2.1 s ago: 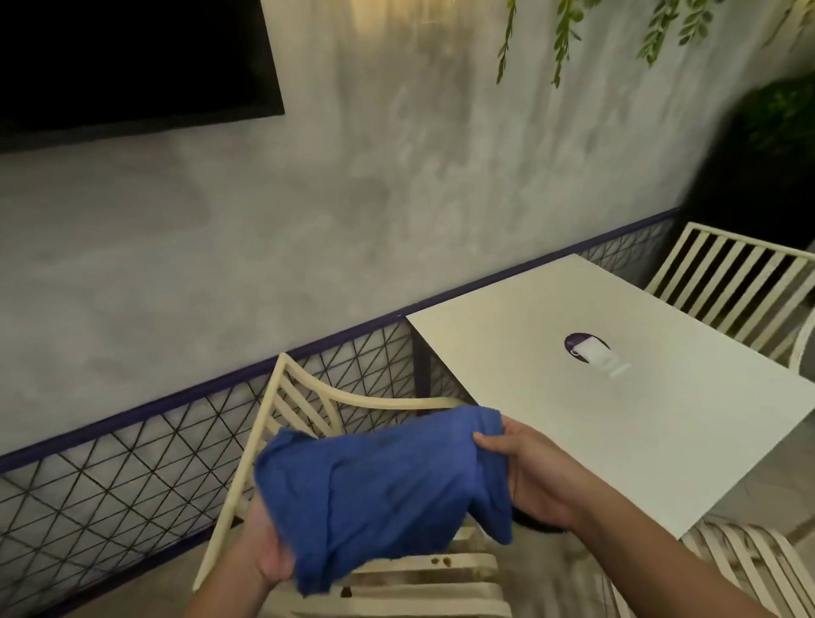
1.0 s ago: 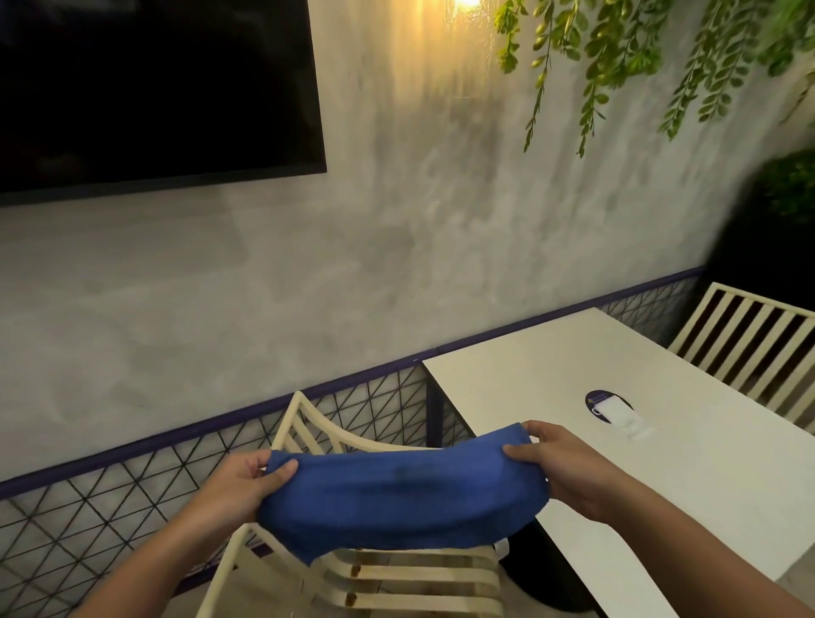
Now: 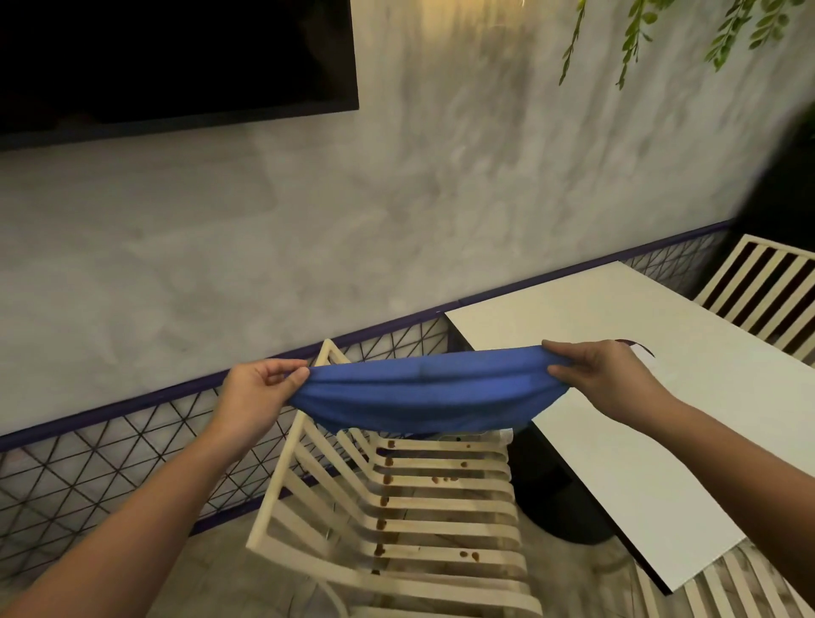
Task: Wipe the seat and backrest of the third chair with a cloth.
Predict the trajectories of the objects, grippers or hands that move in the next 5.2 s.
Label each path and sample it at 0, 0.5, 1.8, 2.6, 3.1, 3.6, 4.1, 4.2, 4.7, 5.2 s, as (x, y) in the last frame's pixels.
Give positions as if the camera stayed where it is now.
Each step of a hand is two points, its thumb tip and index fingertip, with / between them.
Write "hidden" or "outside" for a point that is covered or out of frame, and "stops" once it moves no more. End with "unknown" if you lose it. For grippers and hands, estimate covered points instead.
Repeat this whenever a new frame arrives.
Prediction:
blue cleaning cloth: (428, 392) (426, 387) (421, 459) (438, 434) (440, 391) (418, 413) (421, 428) (430, 405) (430, 418) (438, 420)
left hand: (304, 372)/(308, 365) (301, 376)/(293, 358) (415, 366)/(438, 381) (407, 400)/(430, 407) (393, 364)/(411, 366) (380, 365)/(405, 372) (395, 449)/(396, 402) (393, 414)/(388, 389) (354, 410)/(346, 413) (363, 393)/(373, 394)
right hand: (554, 371)/(546, 345) (562, 356)/(559, 340) (426, 390)/(420, 381) (475, 359)/(444, 365) (486, 414)/(480, 354) (470, 391)/(436, 379) (463, 419)/(457, 366) (491, 376)/(485, 312) (500, 391)/(490, 397) (515, 371)/(491, 394)

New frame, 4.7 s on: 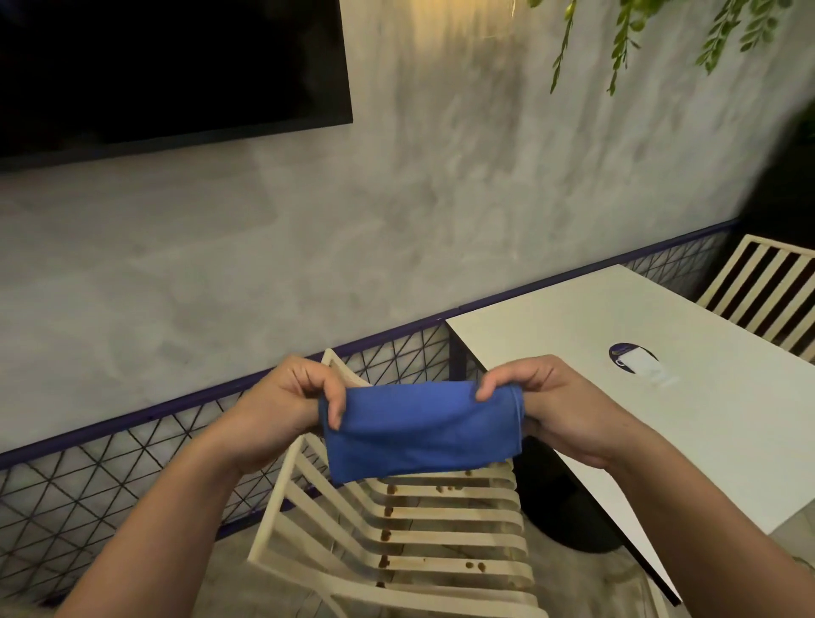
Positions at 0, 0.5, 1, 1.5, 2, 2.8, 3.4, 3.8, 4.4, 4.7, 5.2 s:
blue cleaning cloth: (424, 428) (433, 430) (427, 489) (414, 507) (454, 497) (439, 473) (451, 463) (458, 499) (549, 550) (523, 564) (465, 607)
left hand: (348, 421)/(340, 425) (356, 405)/(368, 405) (398, 455)/(411, 460) (377, 470)/(376, 472) (453, 484)/(454, 471) (451, 483)/(457, 489) (453, 460)/(461, 421) (432, 488)/(441, 471) (431, 578)/(411, 588) (442, 571)/(420, 597) (433, 572)/(416, 597)
right hand: (495, 399)/(483, 406) (508, 379)/(485, 403) (442, 462)/(434, 464) (441, 482)/(434, 482) (474, 438)/(434, 461) (438, 453)/(415, 459) (459, 447)/(423, 439) (470, 490)/(453, 482) (538, 550)/(539, 550) (523, 579)/(520, 571) outside/(463, 608)

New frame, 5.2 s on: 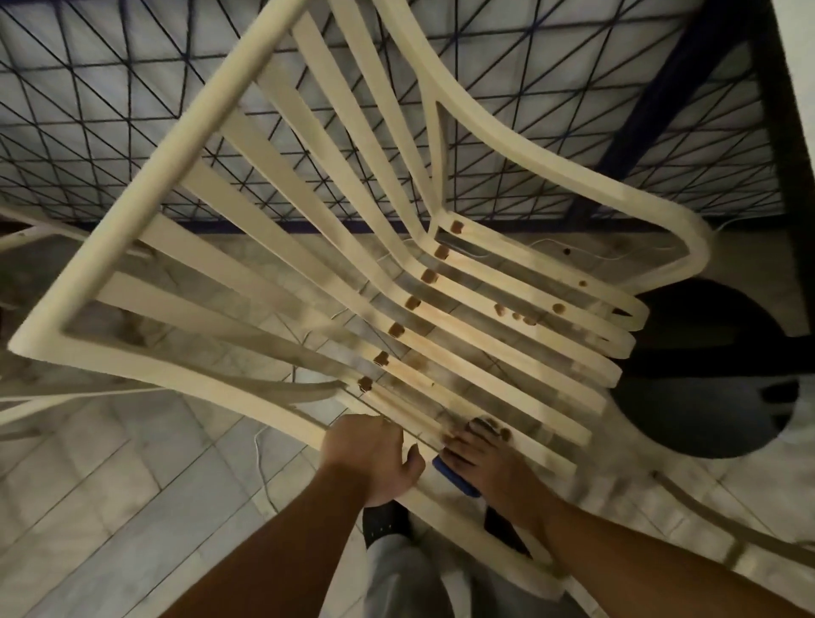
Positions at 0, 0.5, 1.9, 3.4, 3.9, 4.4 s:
blue cleaning cloth: (461, 464) (447, 442) (450, 441) (454, 444) (383, 390) (465, 453)
left hand: (422, 444)/(382, 460) (425, 443)/(387, 456) (423, 442)/(385, 459) (422, 443)/(390, 458) (427, 447)/(401, 452) (343, 391)/(312, 416)
right hand: (486, 499)/(458, 464) (479, 482)/(438, 447) (470, 466)/(425, 442) (464, 466)/(437, 444) (395, 411)/(385, 400) (473, 492)/(442, 448)

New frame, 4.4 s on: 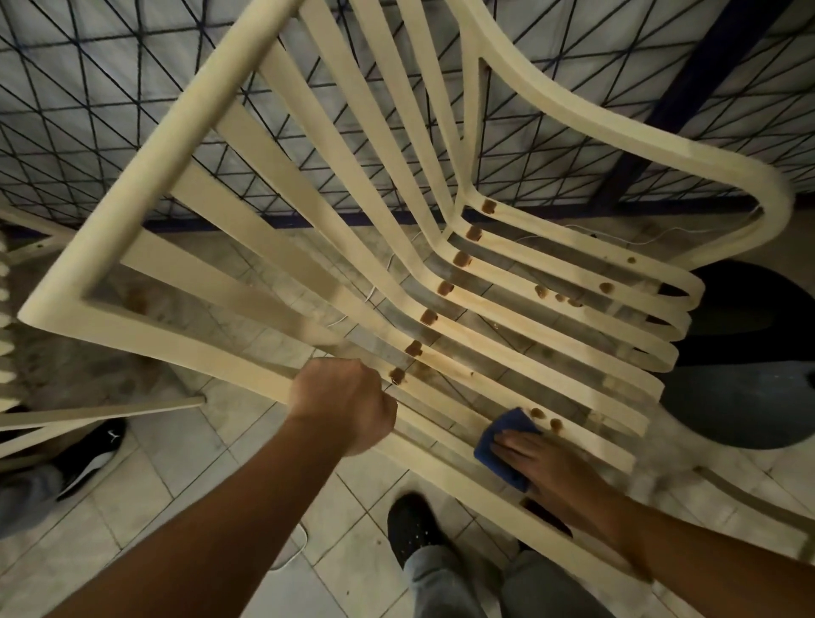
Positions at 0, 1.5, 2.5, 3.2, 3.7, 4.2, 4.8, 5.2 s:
blue cleaning cloth: (508, 447) (479, 434) (548, 485) (428, 414) (464, 428) (438, 411) (417, 392) (460, 422)
left hand: (387, 377)/(354, 405) (392, 373)/(361, 405) (398, 371)/(361, 399) (394, 370)/(363, 401) stops
right hand: (518, 489)/(482, 443) (506, 481)/(473, 449) (545, 533)/(535, 495) (436, 417)/(421, 399) (480, 480)/(462, 435) (459, 450)/(436, 396) (421, 419)/(394, 387) (483, 447)/(453, 405)

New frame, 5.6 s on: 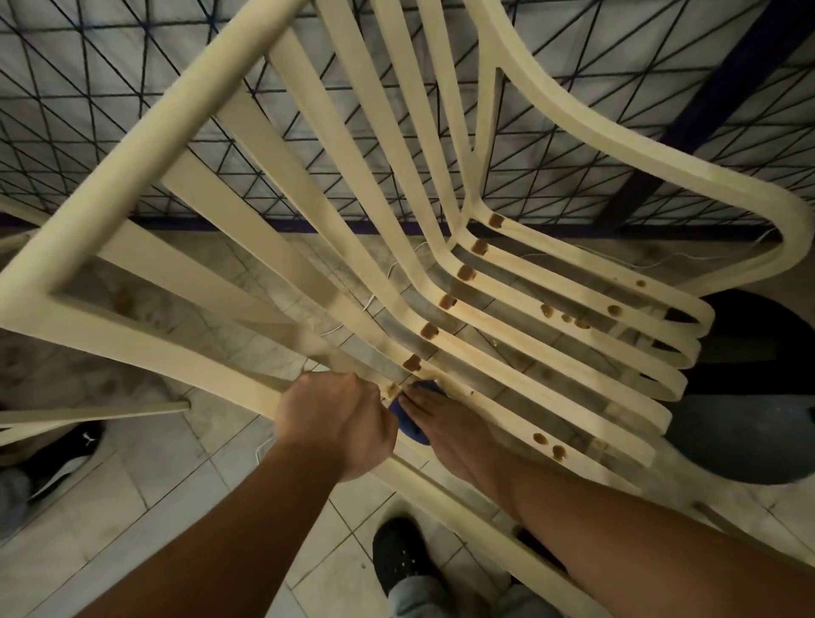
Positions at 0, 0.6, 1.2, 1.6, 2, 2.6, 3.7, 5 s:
blue cleaning cloth: (416, 410) (439, 440) (420, 424) (421, 425) (410, 415) (489, 474) (512, 487) (585, 491)
right hand: (422, 434)/(407, 389) (448, 482)/(429, 447) (433, 445)/(414, 420) (429, 419)/(404, 441) (428, 442)/(406, 419) (512, 518)/(470, 468) (534, 527)/(502, 492) (608, 536)/(586, 500)

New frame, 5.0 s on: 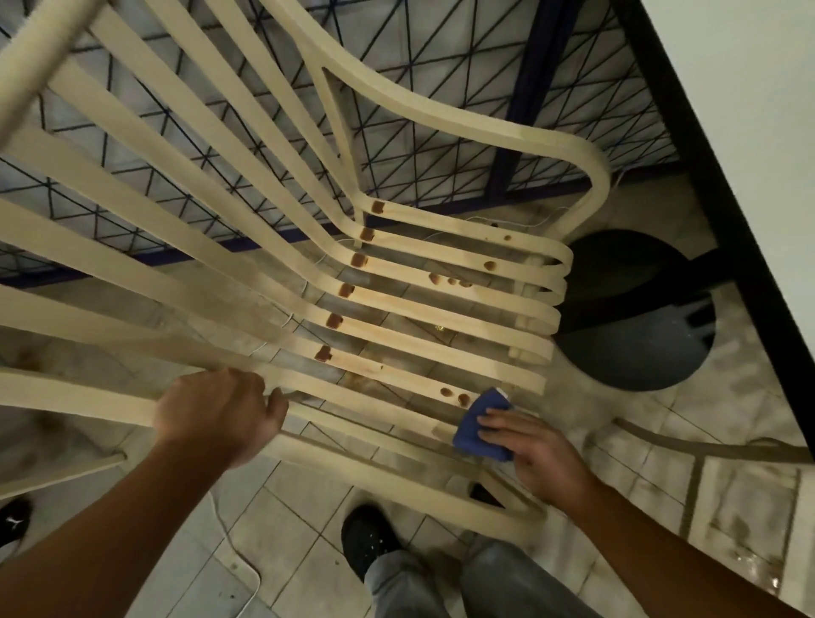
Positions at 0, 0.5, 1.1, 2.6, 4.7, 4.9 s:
blue cleaning cloth: (484, 426) (496, 418) (509, 425) (477, 413) (422, 395) (397, 388)
left hand: (289, 376)/(255, 400) (339, 369)/(312, 421) (327, 375)/(310, 416) (320, 382)/(307, 420) (320, 374)/(312, 408) (320, 373)/(315, 403)
right hand: (509, 458)/(483, 432) (522, 467)/(488, 424) (534, 452)/(507, 419) (501, 456)/(471, 421) (437, 409)/(412, 386) (410, 397)/(390, 370)

